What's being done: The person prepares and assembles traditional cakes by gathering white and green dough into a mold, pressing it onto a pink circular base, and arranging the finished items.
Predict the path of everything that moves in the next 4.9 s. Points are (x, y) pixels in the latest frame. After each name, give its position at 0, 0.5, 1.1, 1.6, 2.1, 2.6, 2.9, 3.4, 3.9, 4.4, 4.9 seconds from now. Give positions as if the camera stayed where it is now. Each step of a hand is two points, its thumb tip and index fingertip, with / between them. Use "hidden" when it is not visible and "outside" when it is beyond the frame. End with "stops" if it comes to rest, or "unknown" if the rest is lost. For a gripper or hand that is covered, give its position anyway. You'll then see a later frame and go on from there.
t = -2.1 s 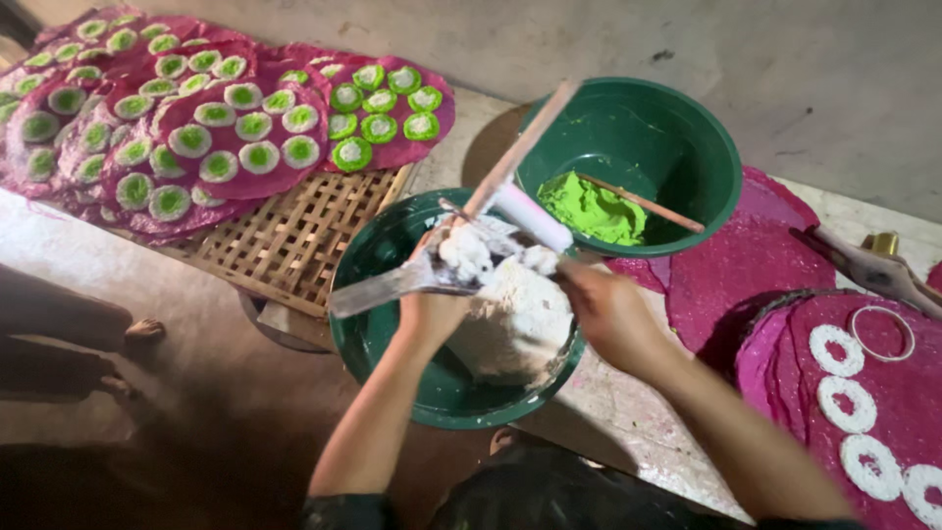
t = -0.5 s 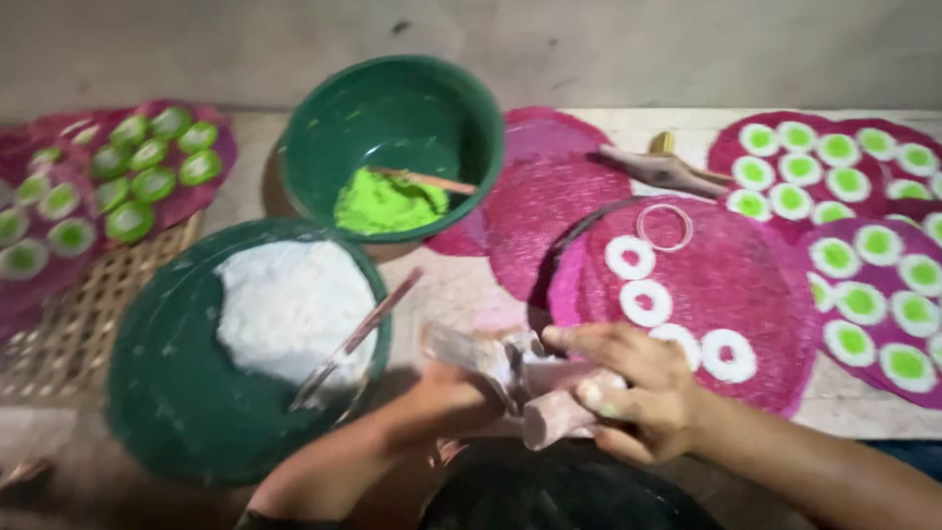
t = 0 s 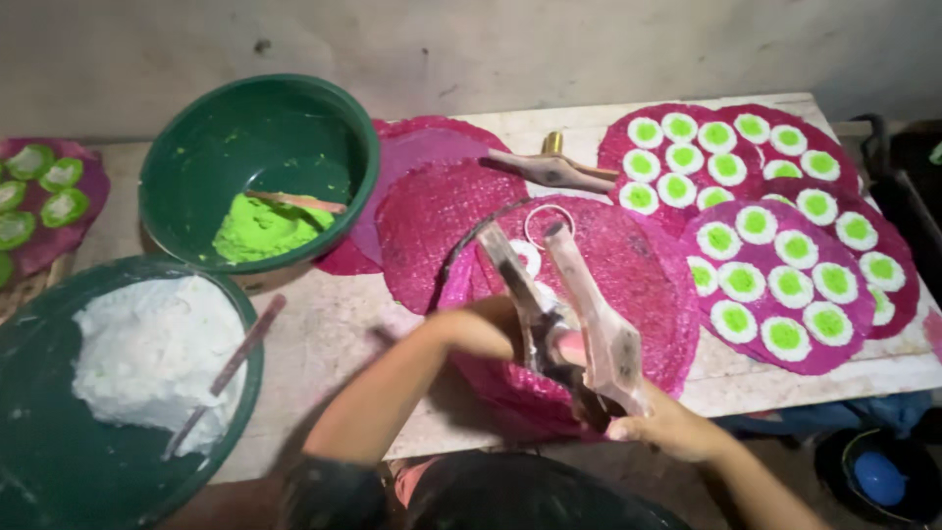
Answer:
wooden dough press with brass nozzle (white dough): (574, 342) (693, 335) (647, 331) (547, 328) (510, 302) (525, 293) (508, 298) (642, 311) (680, 327) (675, 323) (593, 319)
thin pink plastic ring mold: (549, 227) (549, 227) (549, 227) (549, 227) (549, 227) (549, 227) (549, 227) (500, 323) (504, 331) (506, 309) (500, 278)
round tray stacked with pink mats: (567, 312) (546, 300) (569, 313) (555, 291) stops
left hand: (532, 360)/(553, 332) (441, 249)/(452, 241) (474, 373)/(457, 350) (450, 246)/(493, 213) (413, 241)/(433, 238) (441, 235)/(456, 239) (423, 231)/(440, 234) (503, 360)/(500, 281) (507, 349)/(519, 316) (509, 342)/(492, 263) (512, 260)/(505, 223)
right hand: (615, 427)/(589, 372) (676, 422)/(675, 377) (640, 407)/(642, 377) (609, 340)/(577, 380) (559, 315)/(568, 365) (566, 308)/(583, 348) (552, 317)/(565, 362) (694, 329)/(648, 353) (730, 358)/(664, 351) (719, 356)/(659, 352) (637, 337)/(616, 382)

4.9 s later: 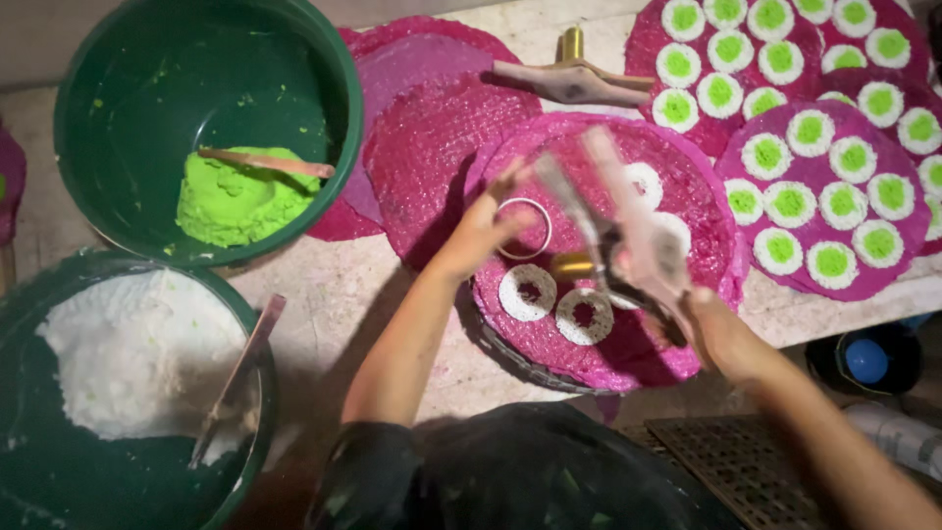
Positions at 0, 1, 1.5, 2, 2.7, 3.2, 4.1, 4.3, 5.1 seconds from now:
wooden dough press with brass nozzle (white dough): (630, 258) (544, 199) (540, 219) (708, 225) (768, 266) (757, 264) (582, 447) outside outside
long wooden spatula for white dough: (238, 378) (238, 378) (238, 378) (238, 378) (238, 378) (238, 378) (238, 378) (238, 378) (204, 327)
thin pink plastic ring mold: (521, 228) (515, 240) (515, 240) (521, 230) (556, 226) (559, 220) (544, 187) stops
left hand: (538, 211)/(520, 152) (430, 140)/(449, 153) (432, 162)/(449, 166) (539, 260)/(506, 189) (565, 259)/(566, 231) (544, 254)/(545, 250) (593, 458)/(612, 414) (498, 514)/(514, 480) outside
right hand: (686, 282)/(655, 325) (584, 210)/(598, 217) (595, 219)/(607, 253) (764, 270)/(697, 288) (806, 320)/(734, 309) (795, 321)/(721, 315) (671, 491)/(683, 406) outside/(575, 466) (103, 411)/(66, 408)

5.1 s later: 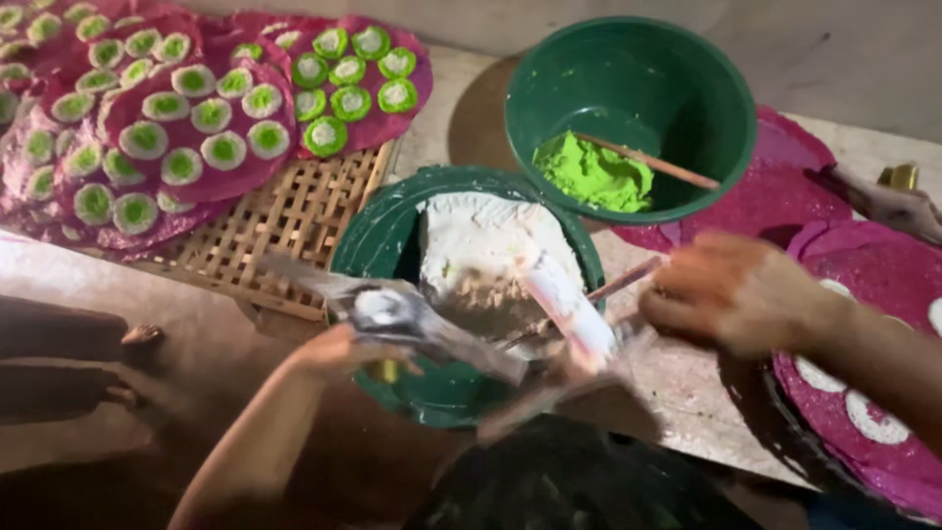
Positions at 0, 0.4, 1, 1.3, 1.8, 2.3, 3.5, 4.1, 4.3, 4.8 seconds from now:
wooden dough press with brass nozzle (white dough): (442, 336) (407, 286) (359, 273) (366, 269) (452, 300) (427, 240) (483, 265) (484, 274) (427, 238) (445, 223)
long wooden spatula for white dough: (581, 299) (539, 317) (547, 325) (578, 333) (608, 270) (641, 268) (606, 265) (600, 283) (657, 272) (566, 263)
left hand: (410, 355)/(432, 330) (422, 317)/(418, 292) (380, 291)/(364, 270) (392, 282)/(374, 263) (482, 304)/(465, 251) (462, 250)/(437, 220) (508, 284)/(501, 242) (496, 272)/(488, 241) (452, 246)/(428, 215) (468, 239)/(456, 203)
right hand: (655, 322)/(655, 308) (564, 288)/(552, 258) (524, 336)/(506, 322) (577, 343)/(552, 355) (614, 287)/(590, 264) (617, 278)/(617, 253) (536, 287)/(531, 276) (541, 304)/(534, 291) (599, 280)/(589, 255) (560, 277)/(553, 272)

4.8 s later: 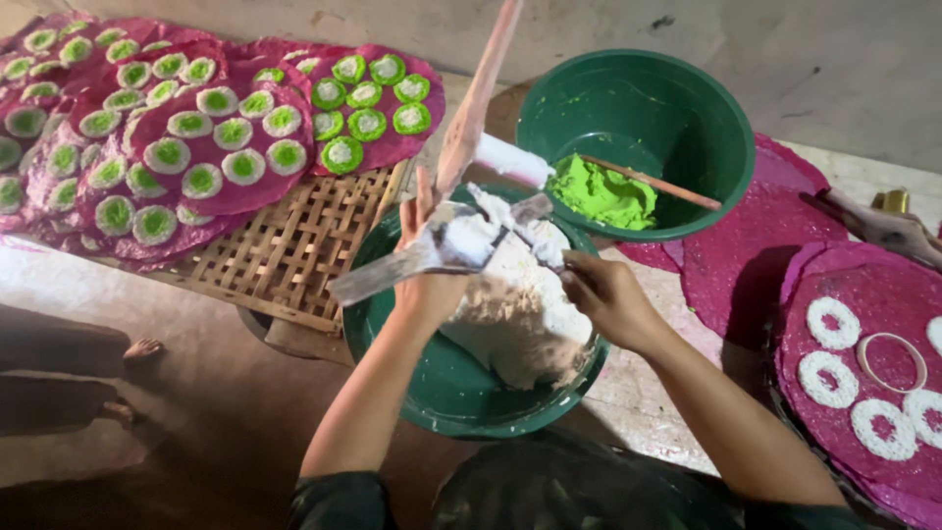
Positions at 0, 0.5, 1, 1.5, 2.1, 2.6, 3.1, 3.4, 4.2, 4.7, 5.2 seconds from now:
wooden dough press with brass nozzle (white dough): (449, 228) (466, 229) (461, 250) (503, 276) (731, 473) outside outside outside outside outside (940, 436)
long wooden spatula for white dough: (567, 269) (618, 246) (606, 262) (561, 360) stops
thin pink plastic ring mold: (890, 362) (890, 362) (890, 362) (890, 362) (890, 362) (890, 362) (891, 429) (909, 438) stops
left hand: (471, 243)/(460, 208) (458, 278)/(467, 246) (455, 295)/(464, 269) (496, 337)/(513, 304) (708, 481)/(720, 434) outside (850, 447)/(872, 429) (931, 358)/outside (860, 311)/(876, 315) (871, 319)/(893, 327) (879, 311)/(909, 325)
right hand: (561, 281)/(554, 276) (625, 266)/(608, 246) (613, 277)/(602, 251) (583, 325)/(583, 261) outside/(838, 511) outside outside outside outside outside outside

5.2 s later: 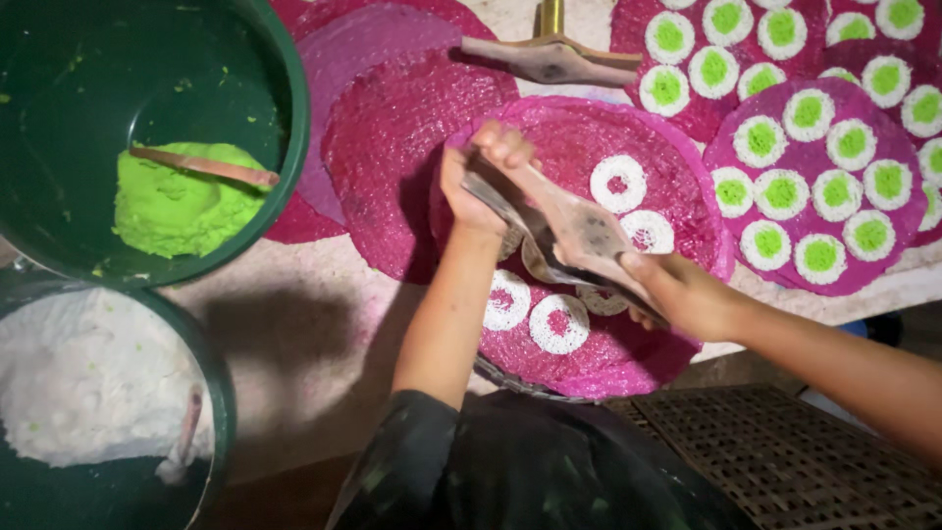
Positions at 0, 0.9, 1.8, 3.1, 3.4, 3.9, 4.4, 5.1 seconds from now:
wooden dough press with brass nozzle (white dough): (567, 236) (815, 274) (759, 247) (710, 286) (689, 275) (551, 269) (519, 252) (528, 269)
thin pink plastic ring mold: (549, 256) (550, 173) (494, 211) (512, 264) (516, 250) (514, 260) stops
round tray stacked with pink mats: (580, 247) (580, 247) (564, 229) stops
left hand: (458, 142)/(487, 142) (549, 219)/(537, 124) (468, 271)/(420, 224) (521, 304)/(475, 228) (524, 286)/(477, 209) (412, 153)/(456, 161) (411, 180)/(434, 186) (412, 185)/(435, 188)
right hand: (632, 255)/(630, 302) (867, 343)/(741, 308) (791, 300)/(694, 258) (747, 328)/(646, 294) (730, 321)/(639, 288) (627, 245)/(632, 295) (585, 236)/(610, 283) (586, 241)/(602, 275)

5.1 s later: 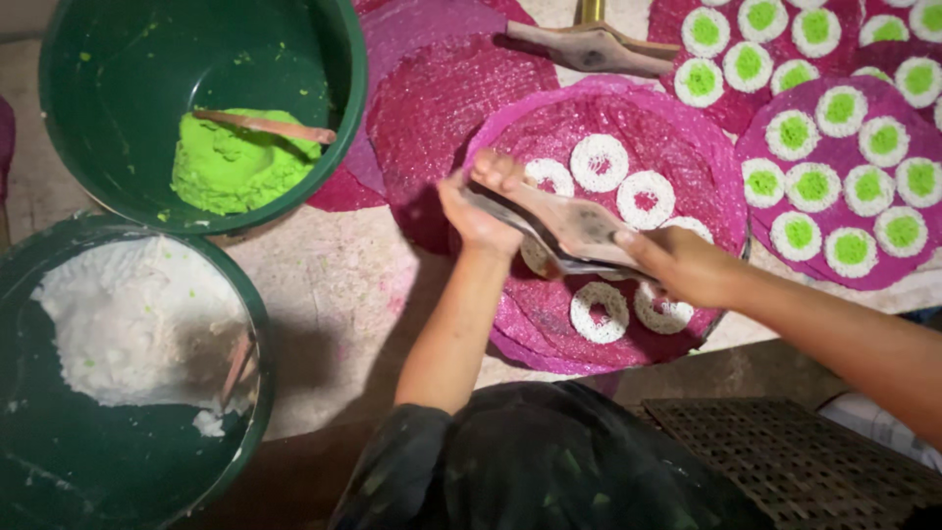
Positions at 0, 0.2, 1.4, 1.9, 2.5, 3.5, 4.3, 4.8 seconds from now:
wooden dough press with brass nozzle (white dough): (574, 233) (669, 210) (774, 253) (791, 259) (434, 53) (383, 80) stops
wooden dough press with brass nozzle (green dough): (592, 47) (592, 47) (592, 47) (592, 47) (592, 47) outside outside (119, 414)
thin pink plastic ring mold: (548, 252) (548, 252) (552, 247) (452, 267) (404, 320) (381, 333) stops
left hand: (457, 166)/(479, 170) (541, 193)/(545, 200) (561, 286)/(528, 213) (480, 301)/(409, 243) (423, 337)/(368, 307) (493, 259)/(475, 208) outside/(463, 490) (65, 496)/(122, 462)
right hand: (623, 233)/(635, 272) (722, 222)/(722, 272) (802, 280)/(726, 291) (797, 287)/(740, 294) (421, 113)/(437, 93) (638, 16)/outside outside/(551, 524) (270, 262)/(256, 249)

